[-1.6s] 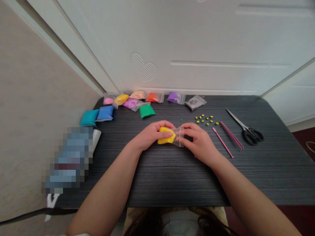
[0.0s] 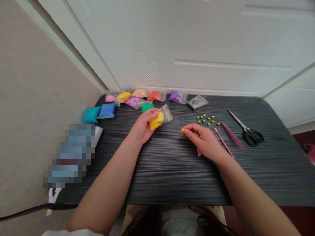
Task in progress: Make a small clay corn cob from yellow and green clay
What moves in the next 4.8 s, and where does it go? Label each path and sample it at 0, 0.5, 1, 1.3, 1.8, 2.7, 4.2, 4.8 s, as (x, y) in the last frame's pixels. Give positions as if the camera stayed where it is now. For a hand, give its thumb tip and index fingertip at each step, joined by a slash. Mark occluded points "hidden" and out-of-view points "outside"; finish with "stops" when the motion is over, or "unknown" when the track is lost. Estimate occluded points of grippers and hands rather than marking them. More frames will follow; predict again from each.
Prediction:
zip bag of bright yellow clay: (158, 119) (159, 119) (159, 119) (160, 119) (165, 121) (176, 133) (173, 128) (174, 129)
small piece of yellow clay: (183, 130) (189, 133) (186, 134) (184, 136) (181, 138) hidden (182, 138) (182, 138)
left hand: (159, 114)/(160, 111) (159, 114)/(160, 111) (159, 114)/(160, 111) (160, 114)/(161, 111) (166, 119)/(167, 114) (180, 135)/(181, 121) (175, 127)/(174, 117) (178, 130)/(176, 119)
right hand: (186, 132)/(182, 132) (191, 134)/(192, 134) (188, 134)/(182, 134) (180, 142)/(183, 142) (183, 142)/(176, 139) (189, 128)/(186, 131) (187, 130)/(186, 124) (188, 130)/(185, 132)

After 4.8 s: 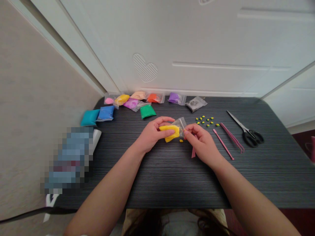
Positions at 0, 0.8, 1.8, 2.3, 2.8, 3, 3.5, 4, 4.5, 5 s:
zip bag of bright yellow clay: (172, 132) (175, 134) (176, 137) (160, 116) (157, 111) stops
small piece of yellow clay: (181, 141) (181, 141) (181, 141) (181, 141) (182, 136) (182, 134) (183, 137) (184, 136) (186, 134) (186, 130)
zip bag of green clay: (148, 111) (148, 111) (148, 111) (146, 108) (140, 110) stops
left hand: (176, 132)/(174, 121) (178, 136)/(176, 133) (179, 140)/(177, 138) (159, 115)/(157, 112) (161, 119)/(153, 105) (161, 120)/(153, 105) (157, 118)/(155, 109) stops
right hand: (186, 132)/(183, 134) (188, 131)/(187, 134) (189, 130)/(189, 134) (185, 135)/(182, 133) (182, 138)/(182, 140) (184, 136)/(179, 134) (180, 140)/(182, 139) (182, 138)/(182, 136) (184, 137)/(183, 135) (186, 134)/(183, 129)

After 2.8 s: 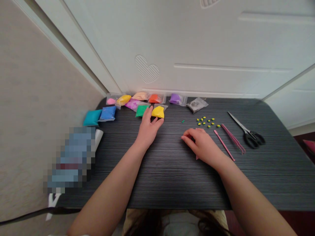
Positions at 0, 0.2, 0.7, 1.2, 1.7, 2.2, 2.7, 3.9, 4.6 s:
small piece of yellow clay: (183, 137) (183, 135) (185, 138) (186, 137) (187, 134) (187, 131) (185, 138) (181, 136) (183, 138)
left hand: (162, 119)/(154, 106) (162, 120)/(154, 105) (159, 118)/(157, 110) (158, 118)/(156, 110) (158, 118)/(156, 110) stops
right hand: (183, 138)/(183, 140) (185, 137)/(180, 135) (182, 141)/(183, 140) (183, 139)/(183, 137) (185, 138)/(184, 135) (188, 135)/(184, 130) (182, 141)/(184, 140) (182, 140)/(180, 137) (182, 140)/(183, 139)

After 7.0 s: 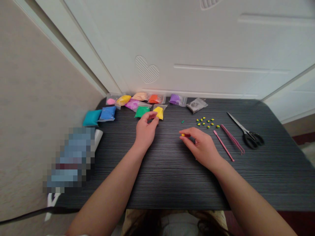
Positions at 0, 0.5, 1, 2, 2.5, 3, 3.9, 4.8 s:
small piece of yellow clay: (183, 135) (182, 133) (183, 136) (183, 131) (182, 133) (180, 132) (179, 130) (172, 125)
left hand: (158, 118)/(158, 114) (158, 118)/(158, 114) (158, 118)/(158, 114) (179, 133)/(181, 131) (180, 134)/(182, 133) (179, 133)/(180, 133) (178, 131)/(179, 133) (170, 125)/(172, 128)
right hand: (183, 139)/(179, 136) (184, 138)/(180, 131) (182, 139)/(184, 137) (185, 135)/(185, 134) (184, 136)/(182, 134) (184, 137)/(182, 133) (184, 137)/(182, 131) (186, 133)/(182, 129)

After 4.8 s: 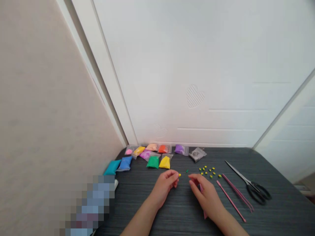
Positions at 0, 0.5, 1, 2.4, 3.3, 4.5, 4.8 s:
small piece of yellow clay: (180, 175) (177, 175) (179, 176) (186, 180) (187, 183) (185, 178) (185, 178)
left hand: (178, 175)/(179, 178) (177, 176)/(176, 176) (179, 178)/(178, 175) (185, 182)/(185, 179) (187, 185)/(187, 181) (184, 181)/(184, 179) (184, 180)/(184, 178)

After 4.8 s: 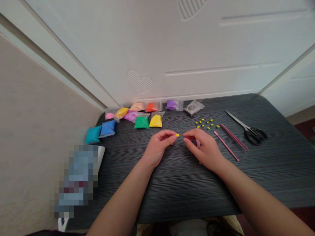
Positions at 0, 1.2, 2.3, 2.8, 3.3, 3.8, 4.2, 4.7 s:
small piece of yellow clay: (177, 135) (181, 139) stops
left hand: (176, 138)/(176, 135) (179, 140)/(179, 139) (179, 141)/(181, 140) (179, 141)/(181, 140) (179, 141)/(179, 137) (179, 141)/(180, 139) stops

